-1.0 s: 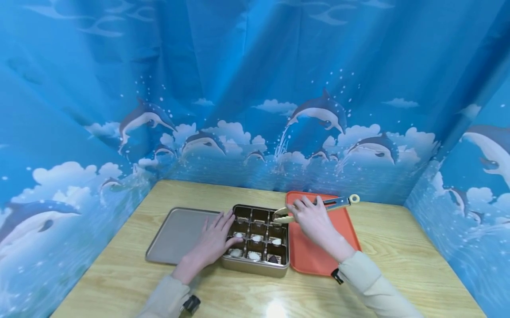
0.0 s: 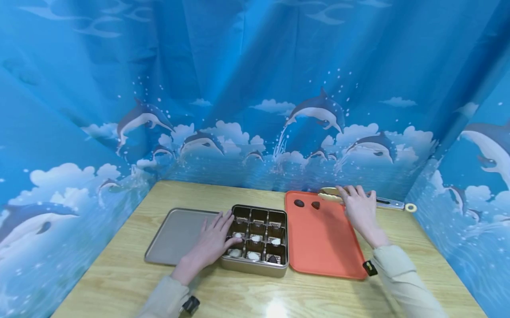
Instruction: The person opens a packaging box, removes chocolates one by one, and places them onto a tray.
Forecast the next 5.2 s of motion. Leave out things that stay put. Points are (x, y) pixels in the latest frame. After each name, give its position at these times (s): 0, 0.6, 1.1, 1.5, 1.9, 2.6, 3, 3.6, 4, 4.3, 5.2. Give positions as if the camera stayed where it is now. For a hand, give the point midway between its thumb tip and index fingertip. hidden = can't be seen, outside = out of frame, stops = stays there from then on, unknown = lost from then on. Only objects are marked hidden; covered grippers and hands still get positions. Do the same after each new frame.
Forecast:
metal tongs with cream tips: (367, 201) (373, 208) (373, 208) (362, 203) (339, 199) (298, 200) (273, 199) (256, 200) (251, 202) (255, 202) (288, 203)
square dark chocolate: (321, 192) (331, 204) stops
round white chocolate: (238, 236) (238, 236) (238, 236) (238, 236) (238, 236) (238, 236) (238, 236) (238, 236) (236, 235) (236, 234) (245, 219)
right hand: (339, 195) (347, 203) (346, 201) (333, 197) (312, 194) (271, 203) (251, 209) (239, 218) (234, 221) (238, 220) (265, 209)

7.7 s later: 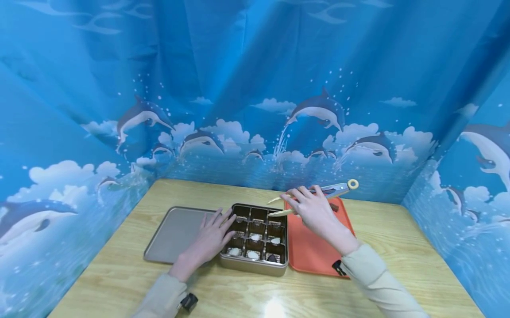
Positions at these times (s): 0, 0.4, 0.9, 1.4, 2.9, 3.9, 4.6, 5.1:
metal tongs with cream tips: (314, 196) (291, 200) (273, 202) (273, 204) (342, 208) (363, 212) (355, 207) (331, 205)
heart-shaped white chocolate: (256, 238) (256, 238) (256, 238) (255, 237) (292, 205) (319, 216) stops
right hand: (287, 203) (269, 213) (258, 221) (258, 223) (318, 205) (337, 213) (326, 205) (303, 211)

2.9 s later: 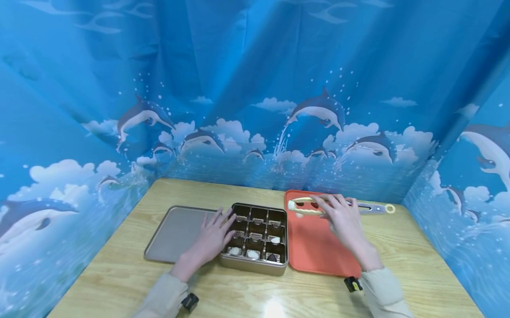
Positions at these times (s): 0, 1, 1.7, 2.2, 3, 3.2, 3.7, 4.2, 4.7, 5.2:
metal tongs with cream tips: (342, 208) (363, 211) (355, 207) (331, 204) (291, 204) (287, 203) (291, 205) (288, 205) (286, 205) (290, 206)
heart-shaped white chocolate: (292, 205) (319, 215) stops
right hand: (318, 205) (337, 213) (326, 204) (303, 210) (280, 222) (278, 223) (278, 224) (278, 225) (276, 224) (282, 225)

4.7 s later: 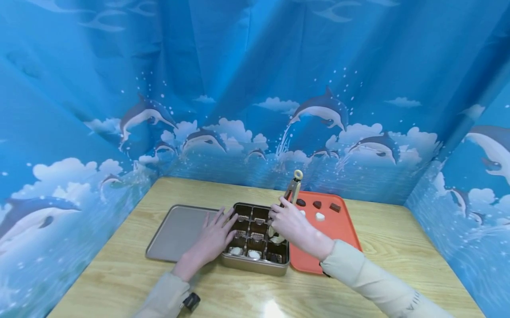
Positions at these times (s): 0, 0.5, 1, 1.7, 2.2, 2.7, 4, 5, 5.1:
metal tongs with cream tips: (288, 205) (292, 206) (318, 205) (374, 210) (387, 216) (389, 220) (285, 211) (246, 217) (247, 217)
triangular white chocolate: (276, 238) (275, 236) (276, 224) (321, 206) (339, 217) stops
right hand: (278, 225) (283, 226) (296, 212) (346, 207) (359, 216) (358, 216) (260, 221) (229, 239) (229, 240)

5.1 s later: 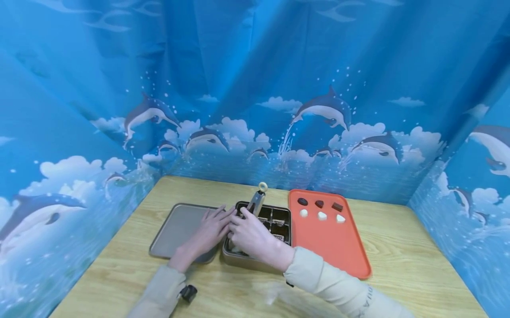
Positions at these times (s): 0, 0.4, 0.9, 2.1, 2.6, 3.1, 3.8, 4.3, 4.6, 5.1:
metal tongs with cream tips: (249, 216) (263, 216) (284, 216) (354, 218) (349, 222) (350, 222) (329, 213) (303, 218) (294, 218) (284, 221)
oval white chocolate: (236, 250) (234, 246) (241, 234) (305, 219) (305, 228) stops
right hand: (232, 238) (241, 231) (261, 226) (326, 218) (324, 226) (325, 222) (302, 215) (278, 228) (271, 231) (263, 234)

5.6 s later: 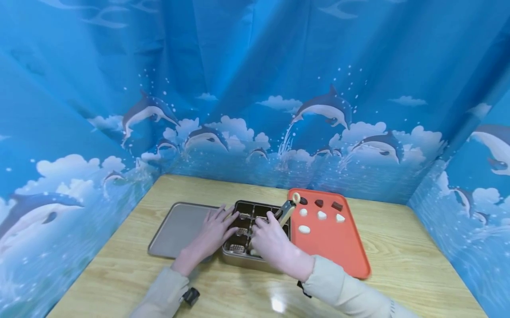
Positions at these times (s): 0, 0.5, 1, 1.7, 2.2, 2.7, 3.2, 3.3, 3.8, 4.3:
metal tongs with cream tips: (278, 223) (281, 226) (297, 223) (324, 224) (365, 221) (373, 229) (370, 227) (372, 226) (360, 215) (327, 214)
oval white chocolate: (255, 252) (255, 251) (256, 241) (275, 224) (312, 211) (323, 229) (322, 231) (322, 232) (322, 232) hidden
right hand: (255, 246) (259, 239) (270, 232) (299, 223) (335, 214) (343, 227) (341, 227) (342, 225) (327, 217) (300, 225)

